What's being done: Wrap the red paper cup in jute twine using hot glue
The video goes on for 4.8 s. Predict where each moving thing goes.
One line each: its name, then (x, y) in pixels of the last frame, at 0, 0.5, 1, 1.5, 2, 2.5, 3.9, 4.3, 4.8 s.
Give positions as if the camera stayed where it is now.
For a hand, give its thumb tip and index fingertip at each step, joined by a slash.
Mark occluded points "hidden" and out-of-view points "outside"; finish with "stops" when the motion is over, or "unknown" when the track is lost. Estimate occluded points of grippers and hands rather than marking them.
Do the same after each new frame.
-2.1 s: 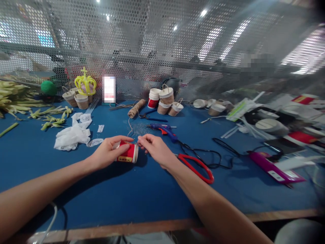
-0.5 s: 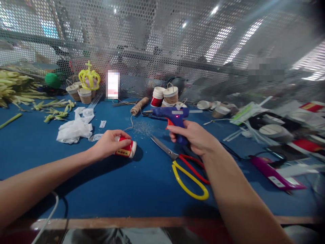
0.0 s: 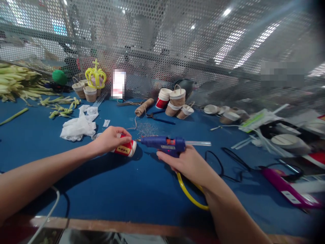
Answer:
blue hot glue gun: (165, 144) (164, 150) (165, 152) (164, 154) (165, 153) (166, 151) (163, 145) (164, 149) (164, 152)
right hand: (158, 153)/(165, 160) (159, 157)/(161, 162) (160, 156)/(164, 164) (159, 158)/(168, 167) (160, 157)/(167, 167) (161, 156)/(164, 163) (160, 153)/(169, 161) (161, 155)/(166, 163) (162, 157)/(165, 165)

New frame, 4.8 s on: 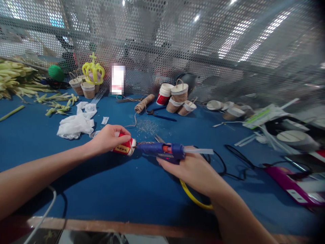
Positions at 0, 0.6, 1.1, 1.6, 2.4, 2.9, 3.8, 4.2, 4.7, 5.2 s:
red paper cup: (124, 146) (124, 146) (124, 146) (124, 146) (124, 146) (125, 145) (132, 153) (135, 159) (132, 155) (131, 156)
blue hot glue gun: (165, 150) (165, 151) (164, 144) (165, 148) (163, 143) (168, 129) (160, 128) (169, 128) stops
jute twine strand: (132, 126) (132, 126) (132, 126) (132, 126) (132, 126) (132, 126) (133, 130) (142, 134) (150, 139) (151, 139)
left hand: (132, 138)/(129, 139) (132, 138)/(129, 139) (132, 138)/(129, 139) (131, 138)/(129, 139) (131, 138)/(129, 139) (132, 138)/(130, 138) (137, 152)/(140, 149) (136, 163)/(143, 157) (141, 149)/(138, 142) (140, 149)/(137, 143)
right hand: (162, 156)/(165, 164) (161, 158)/(165, 164) (159, 150)/(167, 159) (161, 155)/(165, 162) (159, 150)/(168, 159) (162, 136)/(166, 137) (161, 127)/(160, 133) (136, 141)/(129, 141) (148, 132)/(145, 137) (149, 132)/(146, 135)

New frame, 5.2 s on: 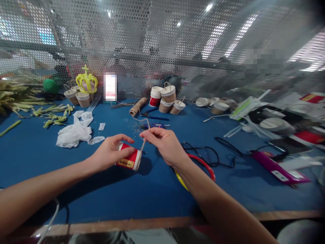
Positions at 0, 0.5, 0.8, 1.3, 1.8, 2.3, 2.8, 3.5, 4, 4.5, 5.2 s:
red paper cup: (128, 157) (130, 157) (130, 156) (130, 156) (129, 155) (128, 154) (128, 153) (128, 153) (127, 145) (125, 140) (124, 149)
jute twine strand: (145, 139) (144, 139) (144, 139) (143, 137) (142, 135) (141, 134) (140, 134) (140, 134) (129, 126) stops
left hand: (136, 149)/(133, 144) (137, 152)/(134, 146) (135, 152)/(134, 147) (134, 152)/(134, 147) (133, 152)/(133, 147) (133, 149)/(132, 145) (133, 144)/(130, 141) (133, 146)/(132, 144) (130, 141)/(130, 138) (127, 143)/(129, 133) (127, 147)/(129, 138)
right hand: (142, 132)/(140, 136) (141, 134)/(140, 138) (140, 135)/(140, 139) (139, 137)/(138, 143) (136, 138)/(136, 145) (136, 139)/(136, 145) (136, 138)/(139, 147) (136, 138)/(138, 147) (146, 127)/(144, 130) (138, 138)/(137, 141) (141, 143)/(137, 137)

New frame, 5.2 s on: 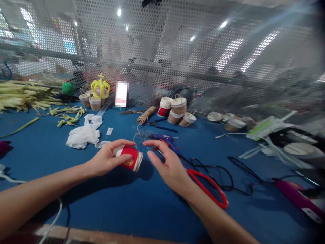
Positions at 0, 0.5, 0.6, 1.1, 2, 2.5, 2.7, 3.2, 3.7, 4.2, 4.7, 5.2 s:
red paper cup: (129, 157) (132, 166) (132, 167) (130, 163) (124, 156) stops
blue hot glue gun: (167, 140) (167, 140) (167, 140) (163, 140) (162, 150) (161, 159) (160, 160) (161, 162) (160, 163) (159, 165) (159, 157) (160, 157)
jute twine strand: (137, 135) (137, 135) (137, 135) (137, 135) (129, 138) stops
left hand: (133, 156)/(135, 147) (133, 167)/(139, 158) (134, 167)/(139, 157) (132, 162)/(134, 158) (127, 146)/(126, 149) stops
right hand: (148, 153)/(144, 147) (147, 150)/(137, 142) (145, 153)/(136, 142) (165, 141)/(164, 140) (154, 159)/(155, 162) (152, 167)/(162, 176) (151, 167)/(160, 174) (151, 169)/(159, 175) (153, 169)/(158, 176) (153, 170)/(158, 177) (153, 165)/(167, 178) (153, 167)/(167, 180)

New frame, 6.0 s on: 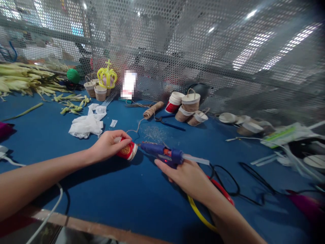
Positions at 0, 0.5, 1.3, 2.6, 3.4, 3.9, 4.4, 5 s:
red paper cup: (126, 149) (126, 150) (126, 149) (126, 150) (132, 153) (131, 159) (132, 162) (132, 162)
blue hot glue gun: (164, 153) (166, 161) (165, 162) (172, 142) (184, 141) stops
jute twine strand: (135, 131) (135, 132) (135, 132) (135, 131) (139, 134) (151, 146) (150, 147) (149, 149)
left hand: (131, 140)/(130, 143) (131, 141)/(130, 143) (130, 140)/(129, 143) (131, 141)/(129, 144) (132, 156)/(138, 155) (136, 150)/(137, 147) (136, 153)/(136, 149) (135, 154)/(136, 152)
right hand: (157, 160)/(163, 170) (158, 167)/(162, 175) (158, 168)/(162, 177) (163, 149)/(172, 159) (154, 135)/(151, 145) (152, 135)/(149, 138) (150, 137)/(148, 141) (146, 140)/(146, 145)

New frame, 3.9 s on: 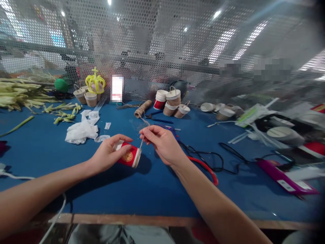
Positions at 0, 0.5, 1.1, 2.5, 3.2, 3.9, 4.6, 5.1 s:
red paper cup: (128, 155) (129, 156) (129, 156) (128, 155) (127, 153) (122, 143) (123, 145) (128, 141)
jute twine strand: (143, 139) (143, 140) (142, 142) (142, 141) (141, 133) (131, 126) stops
left hand: (131, 146)/(131, 143) (131, 148)/(131, 145) (130, 149)/(131, 147) (128, 150)/(131, 148) (127, 146)/(129, 144) (124, 132)/(123, 133) (124, 135)/(125, 135) (127, 143)/(129, 130)
right hand: (142, 130)/(140, 133) (141, 132)/(141, 136) (139, 135)/(139, 140) (139, 136)/(140, 141) (136, 138)/(137, 144) (134, 143)/(135, 147) (133, 150)/(134, 153) (140, 141)/(142, 144)

